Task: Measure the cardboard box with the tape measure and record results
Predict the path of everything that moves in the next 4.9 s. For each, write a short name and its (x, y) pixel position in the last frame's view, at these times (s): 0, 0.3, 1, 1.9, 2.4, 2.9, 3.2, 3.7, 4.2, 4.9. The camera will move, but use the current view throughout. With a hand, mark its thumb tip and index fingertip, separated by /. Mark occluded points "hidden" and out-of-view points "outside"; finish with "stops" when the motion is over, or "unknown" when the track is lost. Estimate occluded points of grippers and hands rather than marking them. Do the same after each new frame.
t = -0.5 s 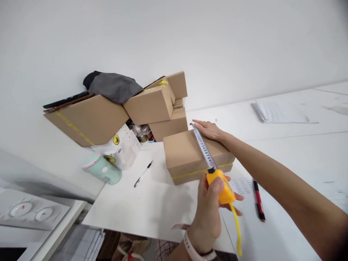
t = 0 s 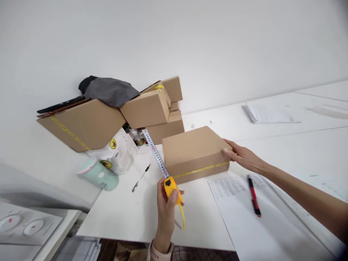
yellow tape measure: (172, 189) (167, 168) (219, 189) (223, 198) (218, 255) outside (230, 248) (186, 196) (183, 194) (183, 194)
small cardboard box with yellow tape: (196, 154) (208, 152) (205, 141) (204, 142) (192, 148) (194, 145) stops
red and black pen: (254, 196) (254, 196) (254, 196) (254, 196) (254, 196) (254, 196) (254, 196) (255, 189) (268, 190) (268, 186)
left hand: (174, 186)/(167, 178) (170, 163)/(166, 157) (227, 187)/(219, 177) (234, 203)/(221, 184) outside/(212, 227) outside/(226, 229) outside/(217, 213) (188, 201)/(184, 183) (278, 242)/(255, 207) (279, 243)/(254, 206)
right hand: (224, 146)/(221, 139) (224, 129)/(226, 127) (218, 121)/(208, 115) (212, 122)/(202, 119) (206, 152)/(205, 146) (276, 191)/(262, 203) (249, 198)/(249, 198) (260, 188)/(250, 180) (241, 180)/(243, 188) (242, 184)/(254, 193)

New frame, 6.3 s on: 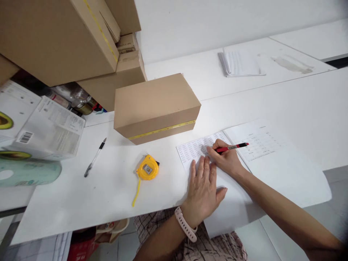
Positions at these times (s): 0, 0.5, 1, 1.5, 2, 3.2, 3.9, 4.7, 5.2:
yellow tape measure: (148, 169) (148, 169) (148, 169) (148, 169) (148, 169) (103, 129) (96, 108) (147, 162) (155, 147)
red and black pen: (229, 148) (230, 147) (230, 147) (232, 147) (226, 161) (205, 171) stops
right hand: (207, 147)/(216, 154) (208, 147)/(216, 154) (209, 146)/(217, 153) (210, 146)/(218, 153) (213, 147)/(206, 145) (225, 79)/(231, 79) (177, 88)/(183, 91) (160, 81)/(165, 81) (145, 70)/(145, 79)

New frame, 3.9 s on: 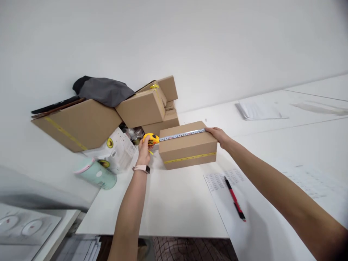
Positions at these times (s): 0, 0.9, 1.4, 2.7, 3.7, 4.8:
yellow tape measure: (151, 139) (182, 177) (189, 163) (202, 176) (158, 185) (191, 175)
left hand: (148, 135)/(149, 135) (188, 181)/(179, 165) (185, 152)/(192, 149) (205, 168)/(201, 160) (164, 181)/(154, 169) (197, 173)/(193, 154)
right hand: (203, 129)/(207, 131) (194, 126)/(196, 126) (184, 120)/(182, 124) unknown

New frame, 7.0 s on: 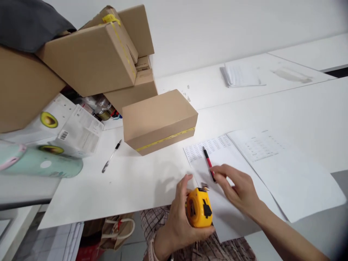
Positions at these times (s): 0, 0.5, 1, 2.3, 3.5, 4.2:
yellow tape measure: (200, 208) (171, 171) (166, 165) stops
red and black pen: (209, 164) (216, 161) (240, 147) (236, 145) (238, 143) (238, 142)
left hand: (208, 229)/(187, 176) (174, 174)/(168, 151) (214, 181)/(212, 164) (230, 177)/(221, 159) stops
right hand: (215, 174)/(210, 173) (218, 153)/(209, 151) (225, 137)/(219, 145) (216, 147)/(223, 152) stops

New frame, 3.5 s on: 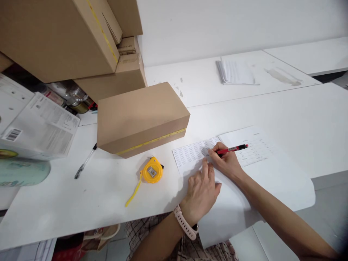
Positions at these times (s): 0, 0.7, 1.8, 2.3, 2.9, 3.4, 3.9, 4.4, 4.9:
yellow tape measure: (152, 171) (152, 171) (154, 170) (173, 210) (49, 174) (45, 133) (70, 125) (100, 189) (130, 162)
red and black pen: (230, 150) (231, 149) (196, 174) stops
left hand: (218, 183)/(209, 165) (218, 183)/(210, 164) (160, 172)/(157, 157) (183, 226)/(169, 179) (46, 167)/(54, 138) (35, 124)/(51, 114) (63, 118)/(78, 109) (100, 205)/(120, 170) (110, 140)/(133, 142)
right hand: (208, 151)/(215, 156) (209, 149)/(216, 155) (213, 152)/(201, 142) (182, 192)/(177, 195) (214, 102)/(220, 101) (172, 93)/(174, 93) (168, 96)/(170, 102) (150, 87)/(155, 90) (145, 94)/(141, 87)

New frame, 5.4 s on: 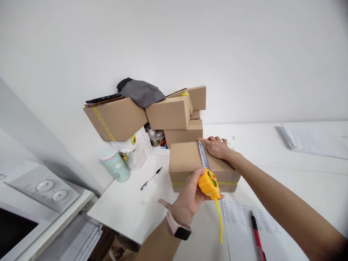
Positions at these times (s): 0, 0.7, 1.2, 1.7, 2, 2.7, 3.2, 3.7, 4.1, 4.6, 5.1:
yellow tape measure: (209, 185) (211, 200) (176, 192) (180, 170) (217, 207) (223, 222) (224, 223) (216, 255) outside outside (197, 214)
small cardboard box with yellow tape: (203, 165) (203, 165) (208, 165) (217, 160) (214, 158) (213, 159) (213, 160) (209, 166) (209, 162) stops
red and black pen: (258, 238) (258, 238) (258, 238) (258, 238) (258, 238) (258, 238) (258, 238) (258, 238) (258, 238) (258, 238) (265, 241)
left hand: (206, 166)/(210, 174) (210, 189)/(214, 190) (181, 186)/(176, 178) (186, 166)/(182, 161) (228, 209)/(221, 194) (237, 226)/(227, 208) (239, 233)/(227, 208) outside/(215, 231) outside/(222, 257) outside/(223, 243) (199, 219)/(200, 201)
right hand: (208, 144)/(199, 139) (216, 137)/(211, 129) (239, 165)/(237, 152) (237, 138)/(238, 144) (234, 142)/(223, 138) (230, 142)/(214, 137) (229, 144)/(214, 138) (220, 162)/(221, 154) (262, 176)/(238, 166) outside/(240, 248) (267, 239)/(251, 229)

